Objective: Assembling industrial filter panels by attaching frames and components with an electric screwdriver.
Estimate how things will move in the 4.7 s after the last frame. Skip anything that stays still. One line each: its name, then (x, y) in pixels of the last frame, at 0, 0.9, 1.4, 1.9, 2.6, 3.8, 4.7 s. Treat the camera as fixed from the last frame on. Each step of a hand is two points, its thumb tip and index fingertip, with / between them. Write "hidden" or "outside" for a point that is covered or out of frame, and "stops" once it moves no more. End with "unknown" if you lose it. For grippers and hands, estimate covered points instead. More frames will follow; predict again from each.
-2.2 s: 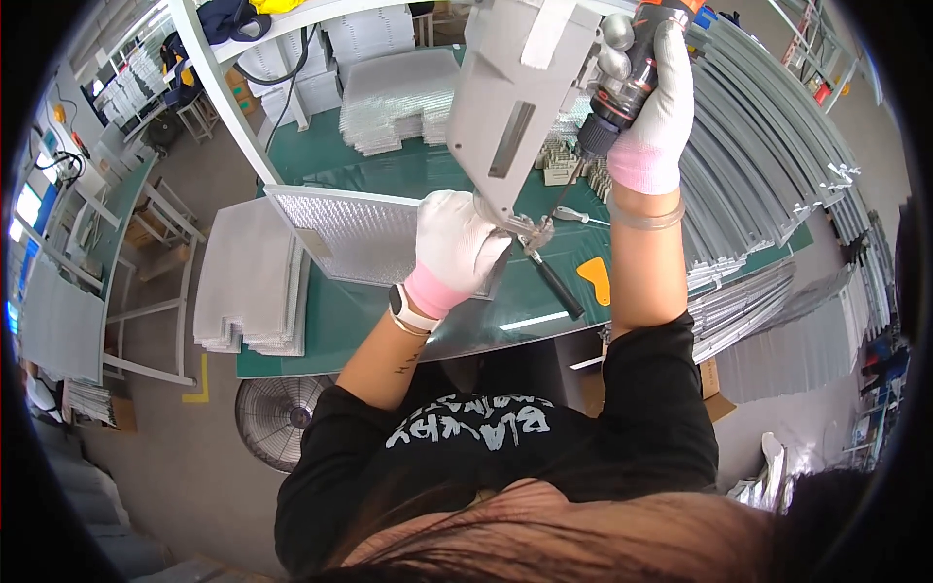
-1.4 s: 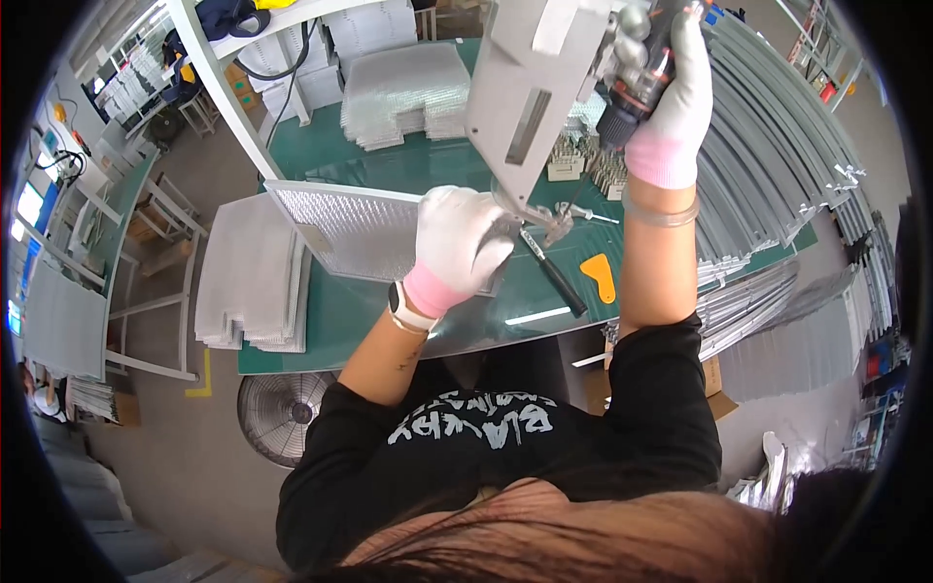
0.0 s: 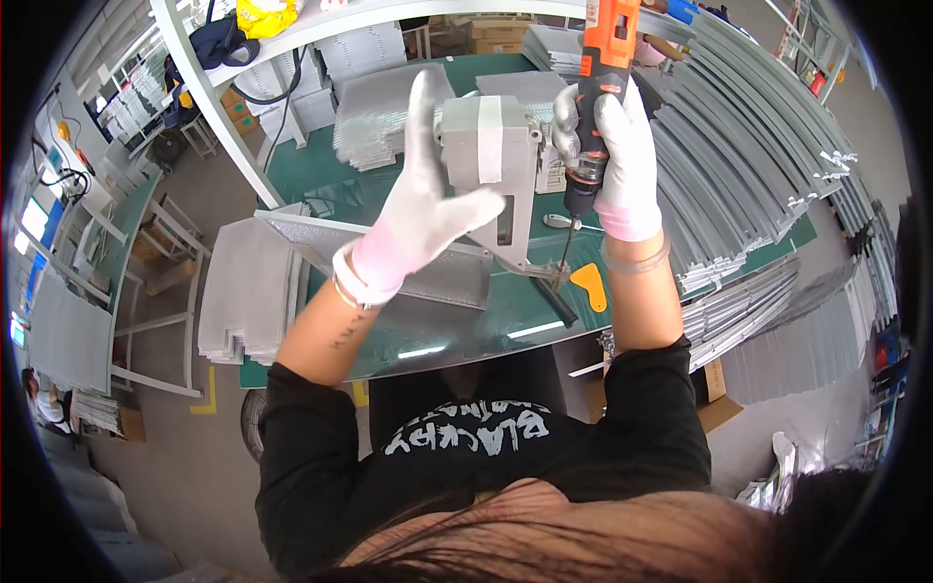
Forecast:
orange electric screwdriver with grey screw feeder: (554, 134) (525, 91) (538, 90) (534, 81) (545, 82) (562, 83) (524, 84)
strip of white tape: (490, 138) (482, 21) (495, 51) (499, 44) (504, 34) (528, 47) hidden
left hand: (490, 184)/(436, 83) (489, 44)/(476, 12) (478, 47)/(471, 22) (496, 50)/(485, 3) (470, 51)/(460, 23) (510, 50)/(507, 9) (487, 46)/outside
right hand: (601, 96)/(586, 59) (586, 69)/(575, 49) (602, 56)/(587, 42) (601, 67)/(586, 47) (606, 54)/(594, 32) (640, 58)/(615, 48) (589, 78)/(578, 46)

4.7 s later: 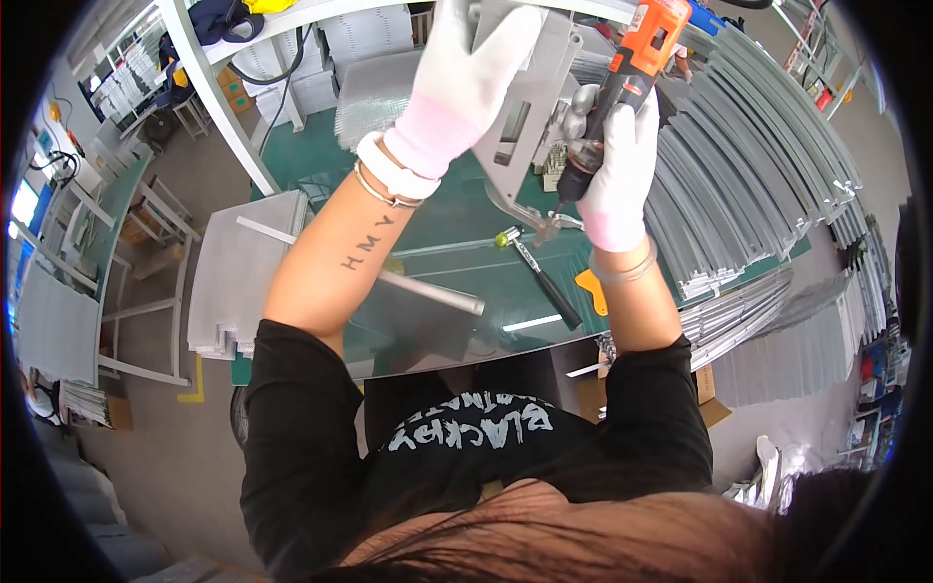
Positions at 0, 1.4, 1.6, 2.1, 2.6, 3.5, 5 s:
orange electric screwdriver with grey screw feeder: (561, 85) (580, 99) (585, 90) (582, 86) (580, 87) (565, 98) (567, 90)
left hand: (525, 38)/outside (525, 53)/(551, 17) (535, 54)/(569, 31) (538, 67)/(527, 18) (546, 58)/(524, 3) (546, 81)/(517, 29) (534, 65)/(500, 9)
right hand: (633, 88)/(620, 50) (650, 104)/(648, 65) (662, 93)/(663, 51) (649, 61)/(657, 25) (625, 84)/(651, 37) (630, 58)/(628, 33) (640, 47)/(640, 15)

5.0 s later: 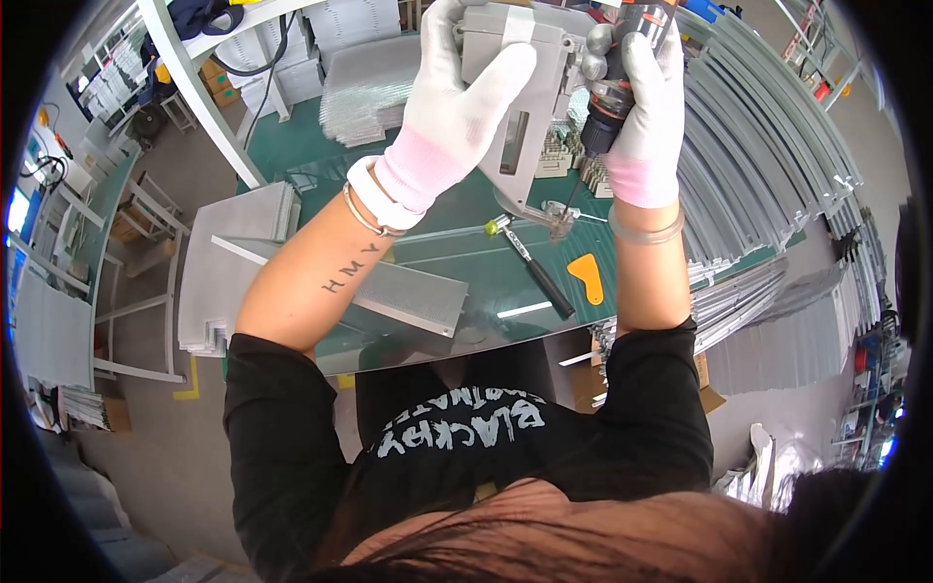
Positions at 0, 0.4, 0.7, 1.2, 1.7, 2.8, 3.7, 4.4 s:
orange electric screwdriver with grey screw feeder: (561, 76) (573, 73) (568, 77) (612, 153) (597, 194) (575, 240) (548, 197) (556, 299)
strip of white tape: (519, 28) (533, 20) (526, 30) (613, 161) (633, 261) (608, 311) hidden (649, 320)
left hand: (526, 50)/outside (509, 56)/outside (506, 60)/(487, 3) (537, 207)/(556, 141) (579, 297)/(611, 250) (576, 342)/(605, 321) (655, 290)/(657, 279) (707, 279)/(712, 283)
right hand: (640, 33)/(639, 1) (636, 24)/outside (645, 38)/(631, 10) (655, 107)/(607, 130) (625, 182)/(573, 185) (579, 230)/(526, 201) (597, 273)/(539, 225) (592, 265)/(535, 222)

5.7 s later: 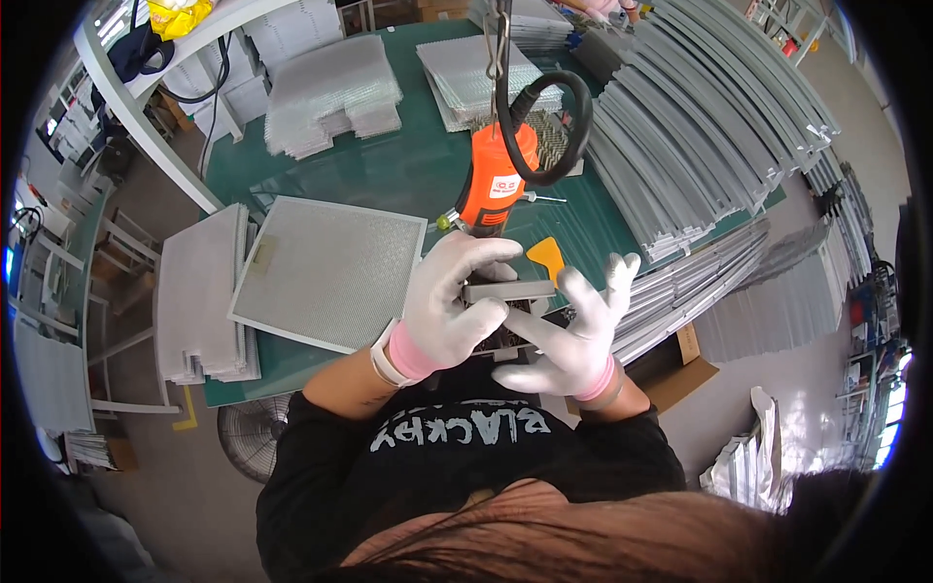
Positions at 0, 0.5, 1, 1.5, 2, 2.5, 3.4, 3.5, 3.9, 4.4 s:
orange electric screwdriver with grey screw feeder: (496, 270) (488, 265) (486, 258) (495, 269) (502, 263) (480, 253) (464, 248) stops
strip of white tape: hidden hidden hidden hidden (524, 256) (518, 256) (507, 248) stops
left hand: (482, 303)/(508, 251) (471, 298)/(502, 245) (481, 287)/(500, 236) (494, 302)/(510, 249) (479, 304)/(503, 257) (471, 277)/(481, 233) (487, 294)/(463, 226) (486, 295)/(462, 227) (484, 288)/(470, 239) (466, 300)/(465, 235)
right hand: (499, 361)/(514, 318) (492, 349)/(505, 318) (531, 347)/(549, 320) (509, 316)/(500, 310) (498, 315)/(498, 306) (487, 310)/(483, 289) (474, 297)/(466, 275) (472, 300)/(468, 280) (470, 302)/(469, 281) (474, 305)/(473, 289)

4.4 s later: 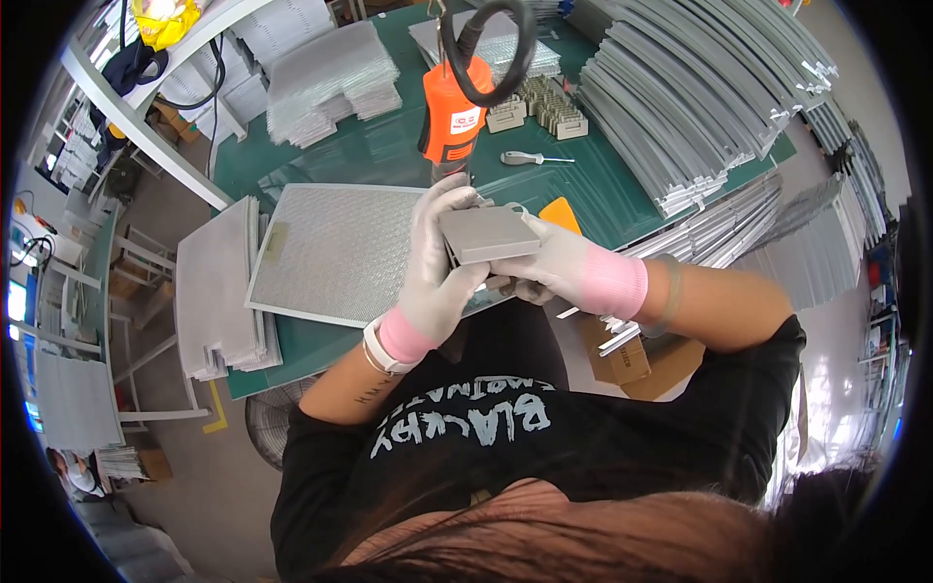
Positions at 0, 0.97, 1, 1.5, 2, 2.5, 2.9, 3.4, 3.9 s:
orange electric screwdriver with grey screw feeder: (466, 207) (477, 201) (476, 201) (476, 193) (477, 193) (479, 196) (481, 189) stops
left hand: (478, 256)/(472, 190) (485, 258)/(464, 192) (485, 259)/(461, 191) (481, 248)/(451, 172) (482, 248)/(458, 178) (484, 255)/(461, 187) (481, 244)/(461, 179) (481, 249)/(463, 185) (473, 239)/(457, 177)
right hand: (486, 259)/(486, 247) (494, 249)/(488, 236) (493, 248)/(487, 232) (497, 246)/(488, 216) (500, 253)/(494, 227) (502, 255)/(492, 228) (504, 247)/(492, 218) (493, 227)/(482, 218) (498, 229)/(486, 212)

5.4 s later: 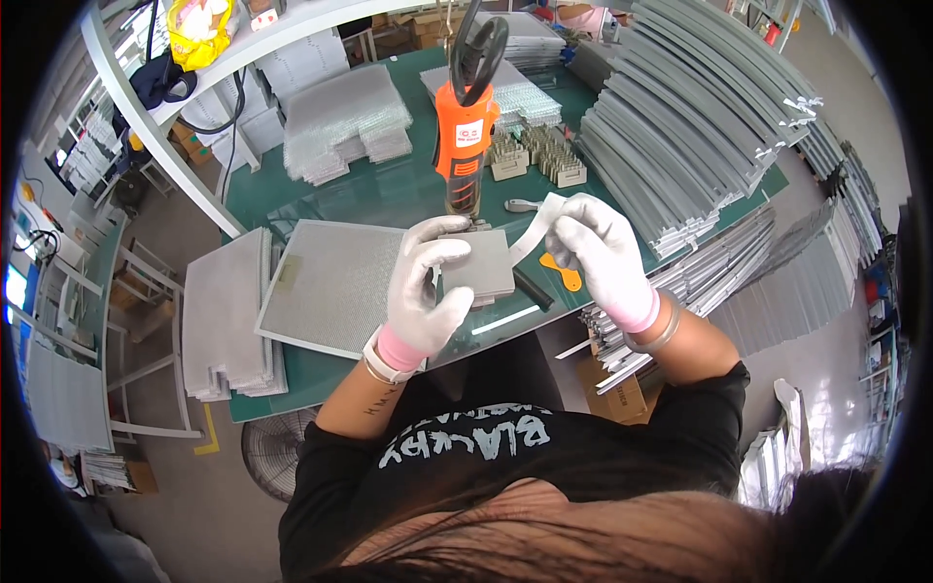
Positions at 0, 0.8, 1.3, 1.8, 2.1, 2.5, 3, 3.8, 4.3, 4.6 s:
orange electric screwdriver with grey screw feeder: (469, 230) (478, 225) (473, 221) (483, 223) (492, 219) (491, 225) (489, 225) (509, 260) stops
strip of white tape: (535, 230) (514, 266) (491, 268) (475, 284) (470, 289) (474, 296) (485, 298) (500, 301) (519, 304) (524, 305)
left hand: (455, 292)/(459, 250) (455, 297)/(464, 251) (462, 304)/(445, 229) (479, 317)/(453, 232) (504, 328)/(459, 229) (504, 324)/(468, 247) (468, 292)/(474, 275) (457, 288)/(467, 302) (485, 304)/(474, 325) (492, 307)/(481, 328)
right hand: (558, 228)/(554, 230) (523, 265)/(552, 232) (491, 280)/(519, 247) (484, 298)/(505, 272) (495, 308)/(497, 295) (501, 317)/(465, 292) (491, 316)/(455, 273) (493, 243)/(497, 166) (492, 224)/(481, 171) (500, 228)/(482, 172)

